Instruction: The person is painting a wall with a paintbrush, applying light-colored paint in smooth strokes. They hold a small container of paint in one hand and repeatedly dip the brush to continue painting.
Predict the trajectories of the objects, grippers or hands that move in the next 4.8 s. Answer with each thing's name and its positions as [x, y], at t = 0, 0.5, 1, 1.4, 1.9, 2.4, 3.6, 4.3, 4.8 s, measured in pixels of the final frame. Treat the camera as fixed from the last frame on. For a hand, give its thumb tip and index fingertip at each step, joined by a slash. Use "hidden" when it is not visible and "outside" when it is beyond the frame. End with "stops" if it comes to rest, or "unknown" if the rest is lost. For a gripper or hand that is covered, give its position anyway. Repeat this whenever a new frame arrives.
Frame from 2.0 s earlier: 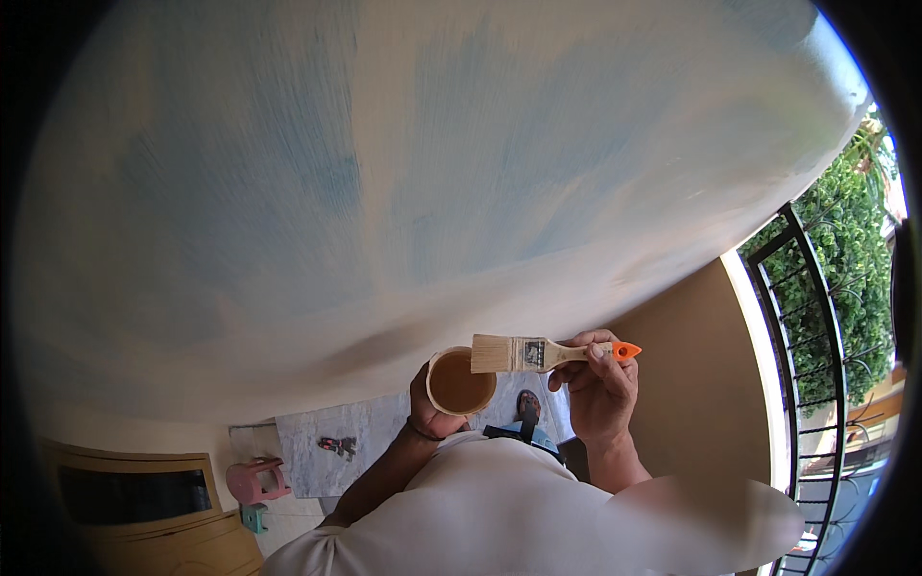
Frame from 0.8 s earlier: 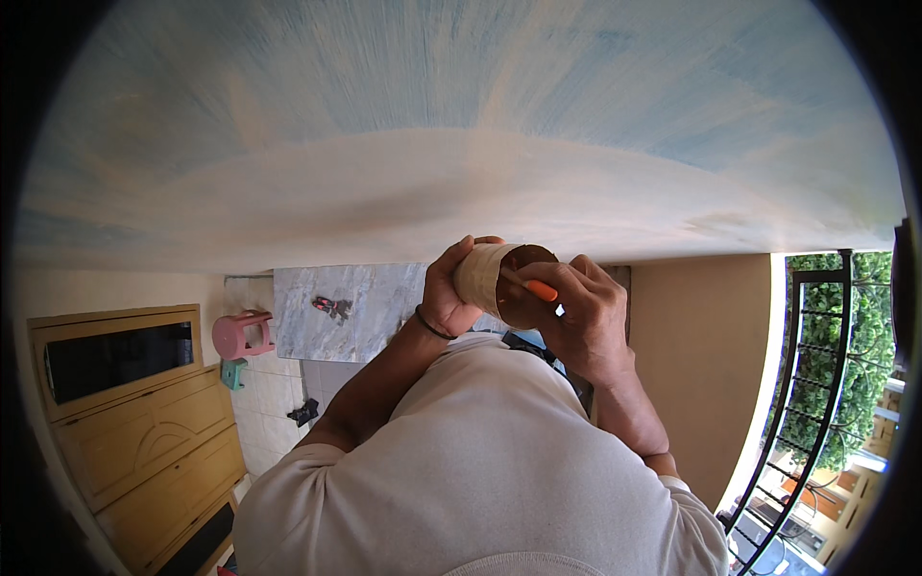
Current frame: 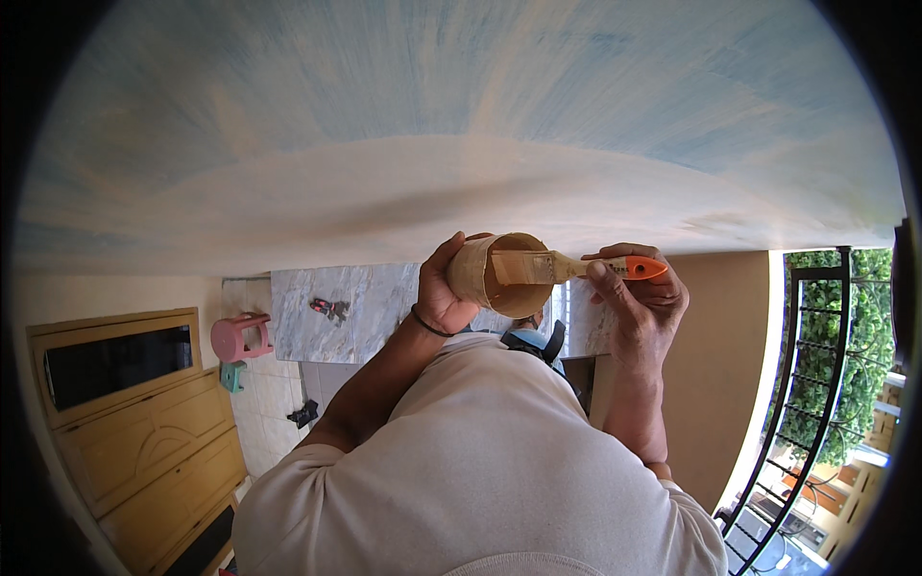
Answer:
wooden paintbrush with orange tip: [569, 268] [571, 277] [564, 279] [571, 268] [587, 268] [597, 266] [583, 271] [588, 252] [700, 193]
small round paint container: [500, 274] [496, 277] [490, 271] [497, 266] [507, 264] hidden [501, 256] [505, 245] [492, 251]
left hand: [457, 234]/[493, 237] [458, 238]/[493, 240] [453, 230]/[491, 235] [457, 224]/[504, 229] [467, 225]/[514, 228] unknown
right hand: [595, 267]/[604, 251] [589, 273]/[595, 264] [589, 262]/[589, 268] [594, 268]/[590, 261] [614, 274]/[612, 266] [627, 278]/[624, 267] [608, 265]/[603, 267] [618, 254]/[610, 244] [707, 225]/[727, 202]

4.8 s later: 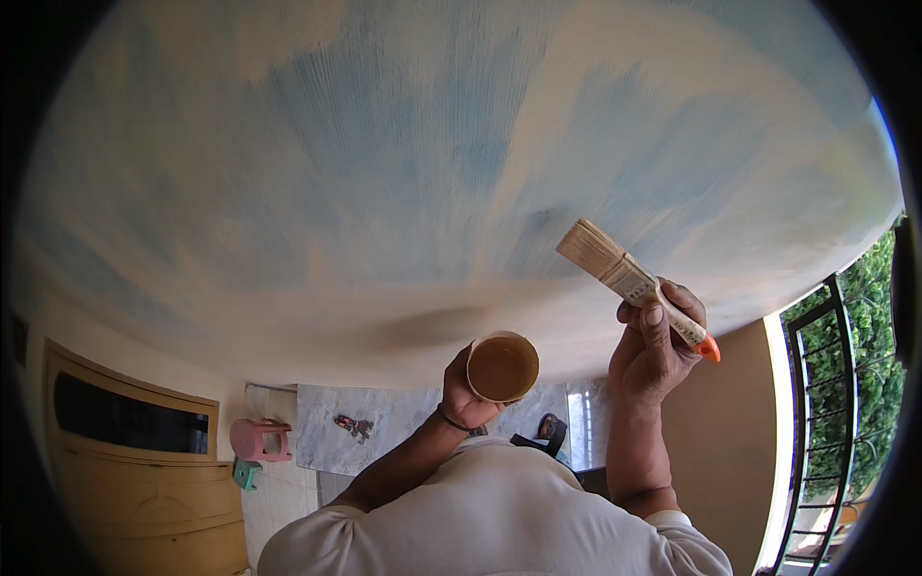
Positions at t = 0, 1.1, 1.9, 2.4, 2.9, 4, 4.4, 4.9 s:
wooden paintbrush with orange tip: [641, 289] [591, 314] [696, 312] [513, 332] [539, 335] [563, 304] [533, 315] [549, 320]
small round paint container: [503, 367] [473, 386] [461, 400] [456, 396] [454, 399] [455, 398] [455, 402] [449, 406]
left hand: [460, 347]/[503, 338] [432, 364]/[475, 358] [436, 377]/[470, 369] [434, 366]/[469, 363] [428, 376]/[469, 373] [433, 374]/[469, 369] stops
right hand: [648, 311]/[665, 289] [595, 326]/[626, 316] [686, 320]/[703, 318] [519, 338]/[532, 334] [534, 338]/[556, 335] [564, 315]/[586, 309] [532, 328]/[556, 320] [551, 327]/[568, 322]

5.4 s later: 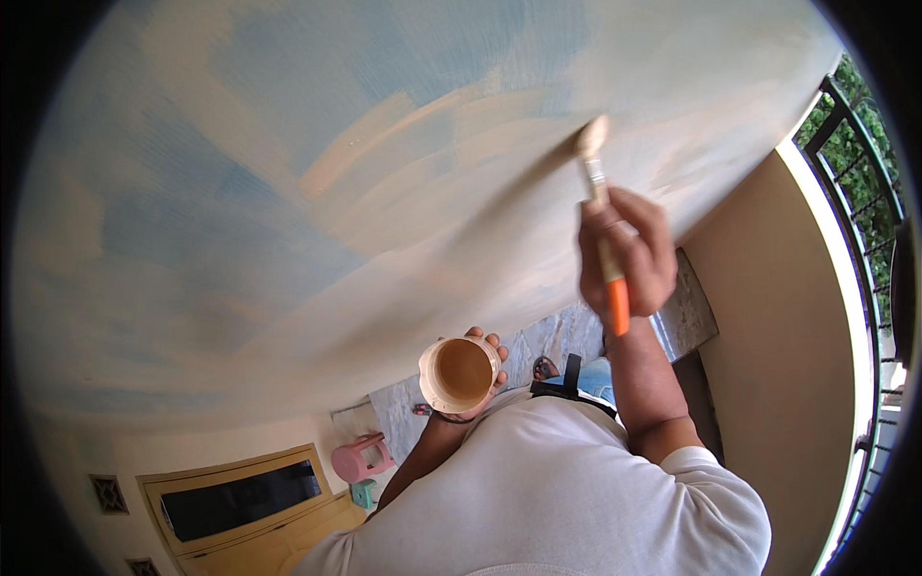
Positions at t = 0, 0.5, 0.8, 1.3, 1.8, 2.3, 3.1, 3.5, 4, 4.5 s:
wooden paintbrush with orange tip: [601, 204] [745, 145] [502, 253] [601, 162] [422, 257] [401, 255] [733, 103] [529, 161] [527, 204] [706, 86]
right hand: [586, 215]/[597, 212] [725, 146]/[739, 145] [515, 253]/[525, 246] [583, 181]/[595, 167] [434, 267]/[433, 260] [418, 259]/[422, 247] [723, 112]/[736, 110] [539, 171]/[554, 168] [539, 197]/[546, 193] [687, 89]/[703, 84]

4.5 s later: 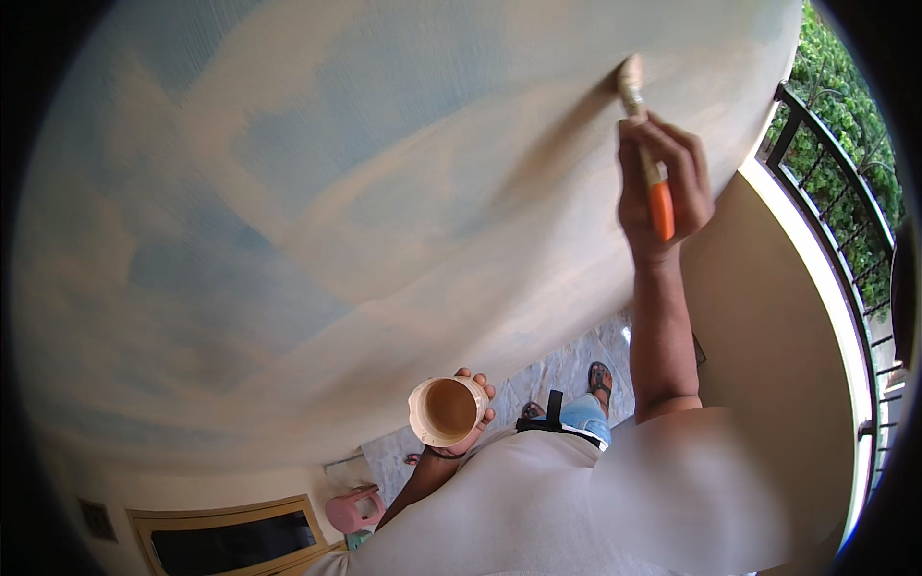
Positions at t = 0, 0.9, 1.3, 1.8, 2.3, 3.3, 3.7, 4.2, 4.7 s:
wooden paintbrush with orange tip: [641, 130] [532, 279] [639, 188] [740, 145] [710, 116] [492, 280] [617, 220] [346, 366] [370, 276]
right hand: [625, 136]/[637, 128] [538, 276]/[544, 270] [624, 196]/[636, 189] [723, 135]/[730, 134] [704, 117]/[711, 112] [494, 284]/[496, 280] [601, 229]/[615, 220] [350, 361]/[344, 357] [395, 264]/[403, 252]

